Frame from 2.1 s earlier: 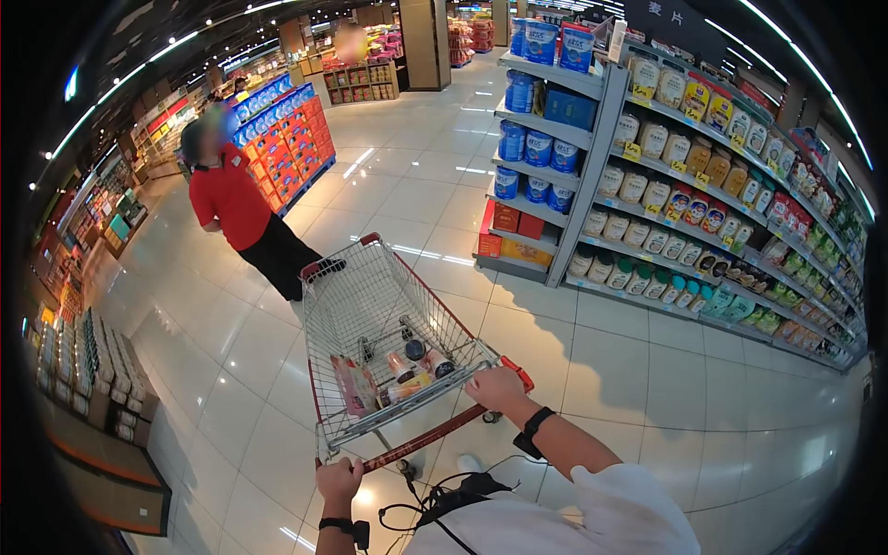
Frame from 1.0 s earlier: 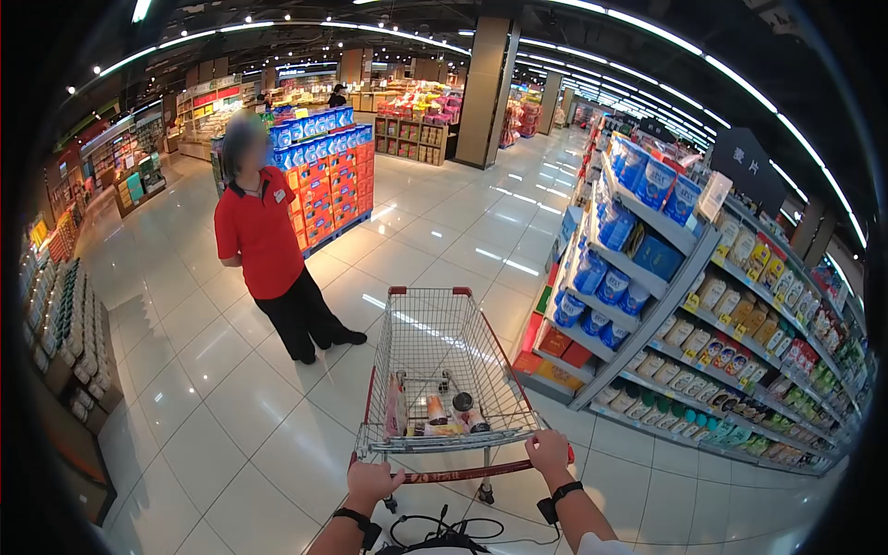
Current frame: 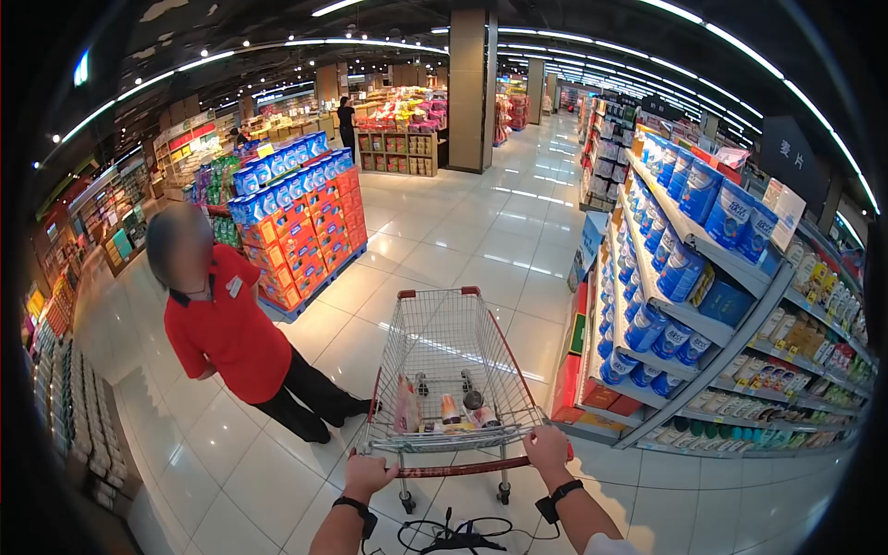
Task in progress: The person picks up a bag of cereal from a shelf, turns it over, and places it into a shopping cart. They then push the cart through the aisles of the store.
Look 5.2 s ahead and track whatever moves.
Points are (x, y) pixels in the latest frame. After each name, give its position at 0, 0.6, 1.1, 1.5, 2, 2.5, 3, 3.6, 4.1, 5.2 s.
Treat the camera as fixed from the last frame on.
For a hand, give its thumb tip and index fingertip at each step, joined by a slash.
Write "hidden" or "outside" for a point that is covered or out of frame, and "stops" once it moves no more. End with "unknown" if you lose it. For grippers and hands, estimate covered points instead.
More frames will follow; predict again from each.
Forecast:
wire shopping cart with red handle: (447, 382) (435, 291) (444, 245) (450, 217) (453, 195) (459, 179) (469, 170) (472, 165) (475, 166) (501, 172)
left hand: (396, 466)/(379, 469) (403, 356)/(389, 364) (413, 289)/(401, 294) (415, 253)/(405, 257) (422, 220)/(413, 223) (431, 197)/(423, 200) (437, 184)/(430, 187) (442, 177)/(435, 180) (446, 178)/(440, 181) (463, 183)/(458, 185)
right hand: (528, 435)/(534, 439) (506, 331)/(513, 335) (501, 275)/(506, 280) (492, 241)/(495, 245) (487, 215)/(489, 219) (487, 197)/(489, 200) (487, 184)/(488, 188) (488, 179)/(489, 183) (492, 182)/(493, 185) (512, 184)/(514, 188)

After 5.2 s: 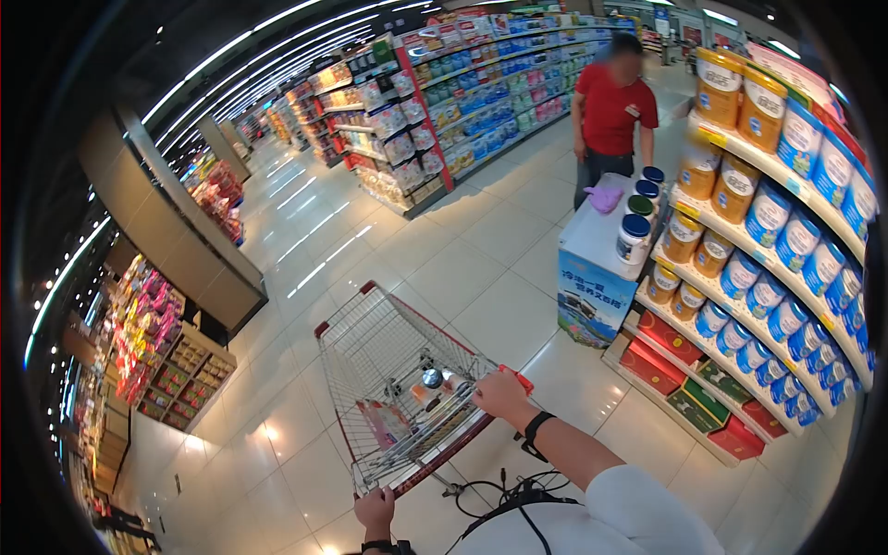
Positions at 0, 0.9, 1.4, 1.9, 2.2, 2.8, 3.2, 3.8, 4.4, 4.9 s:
wire shopping cart with red handle: (398, 382) (396, 388) (429, 386) (456, 385) (452, 402) (458, 442) (465, 450) (454, 409) (443, 362) (412, 320)
left hand: (386, 488)/(383, 498) (406, 496)/(399, 507) (430, 515)/(425, 527) (453, 527)/(454, 539) (461, 527)/(461, 537) (508, 533)/(505, 547) (523, 539)/(518, 553) (496, 520)/(493, 534) (452, 477)/(450, 490) (411, 418)/(407, 433)
right hand: (475, 395)/(484, 395) (504, 405)/(512, 403) (534, 409)/(535, 406) (571, 413)/(574, 409) (570, 411)/(573, 406) (576, 436)/(588, 430) (588, 440)/(597, 438) (567, 426)/(577, 423) (552, 403)/(556, 382) (507, 368)/(520, 350)

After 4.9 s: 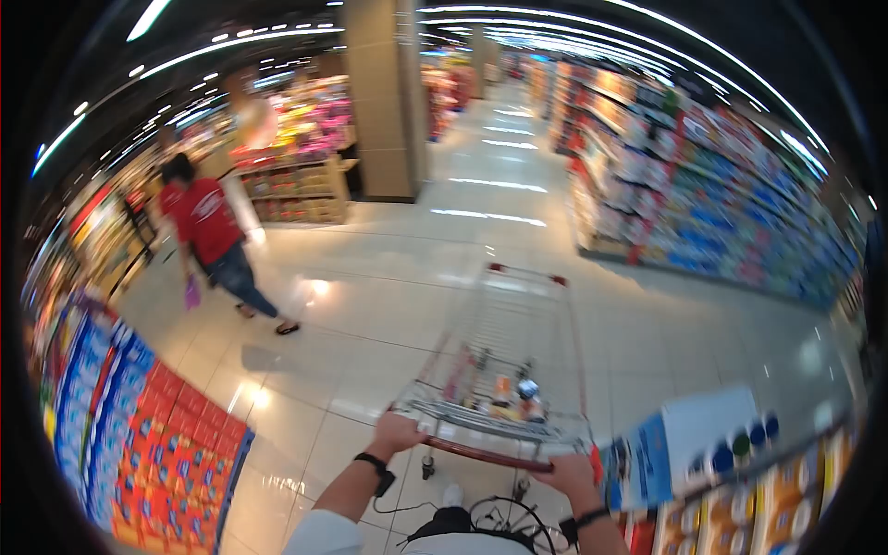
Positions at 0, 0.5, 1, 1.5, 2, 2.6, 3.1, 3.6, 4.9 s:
wire shopping cart with red handle: (511, 364) (518, 330) (546, 303) (571, 277) (577, 253) (587, 242) (611, 244) (635, 242) (638, 213)
left hand: (425, 428)/(409, 433) (456, 364)/(444, 371) unknown
right hand: (531, 475)/(554, 471) (545, 431)/(567, 431) unknown

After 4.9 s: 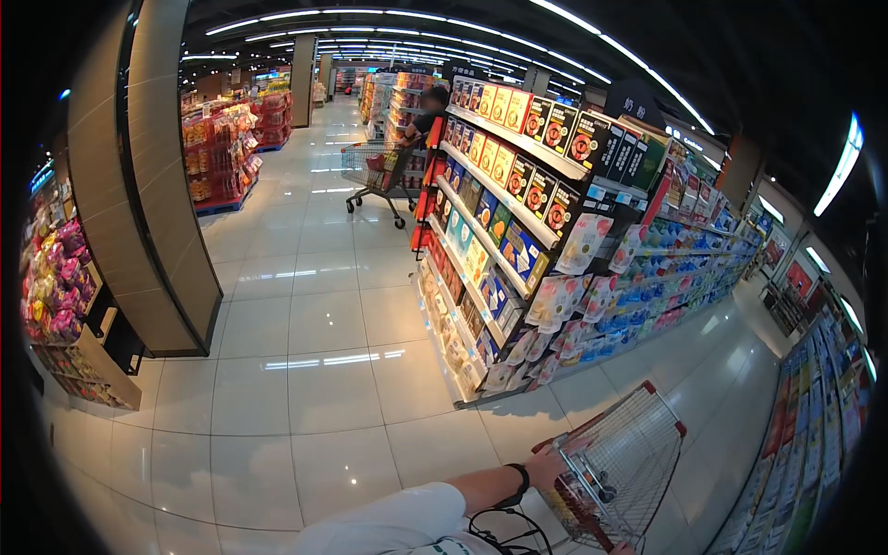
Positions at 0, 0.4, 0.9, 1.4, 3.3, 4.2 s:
wire shopping cart with red handle: (615, 465) (627, 452) (647, 432) (660, 418) (682, 375) (693, 371)
left hand: (554, 475)/(561, 470) (584, 363)/(595, 357) unknown
right hand: (624, 542)/(622, 552) (641, 517)/(640, 525) (664, 482)/(660, 490) (670, 466)/(668, 474) (700, 433)/(701, 440) (711, 420)/(710, 426)

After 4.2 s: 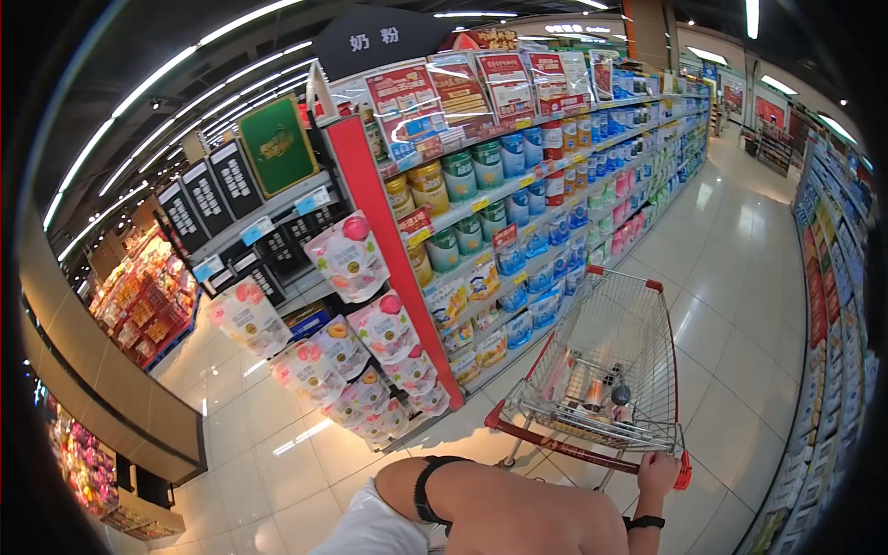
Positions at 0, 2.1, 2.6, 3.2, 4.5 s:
wire shopping cart with red handle: (604, 372) hidden hidden (743, 209) (730, 163)

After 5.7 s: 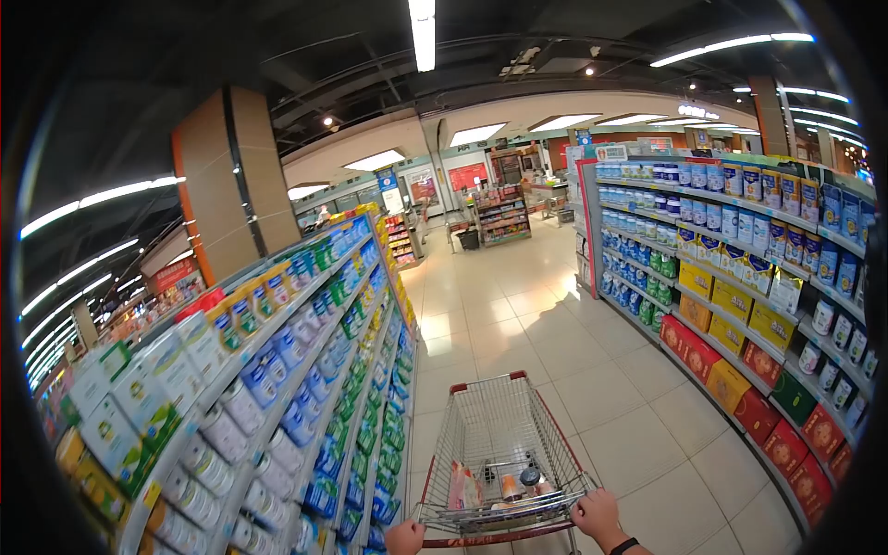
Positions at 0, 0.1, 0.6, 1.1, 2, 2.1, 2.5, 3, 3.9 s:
wire shopping cart with red handle: (499, 458) (496, 434) (477, 358) (467, 313) (456, 272) (455, 269) (451, 258) (447, 252) (428, 243)
left hand: (422, 524)/(418, 527) (421, 502)/(417, 505) (421, 411)/(416, 417) (421, 349)/(418, 354) (423, 297)/(421, 302) (424, 294)/(422, 298) (431, 283)/(424, 287) (430, 275)/(425, 279) (424, 256)/(421, 261)
right hand: (578, 507)/(585, 509) (569, 481)/(575, 482) (525, 384)/(530, 386) (500, 328)/(504, 331) (479, 278)/(481, 279) (477, 275)/(480, 275) (471, 262)/(474, 263) (465, 253)/(468, 254) (452, 243)/(453, 243)

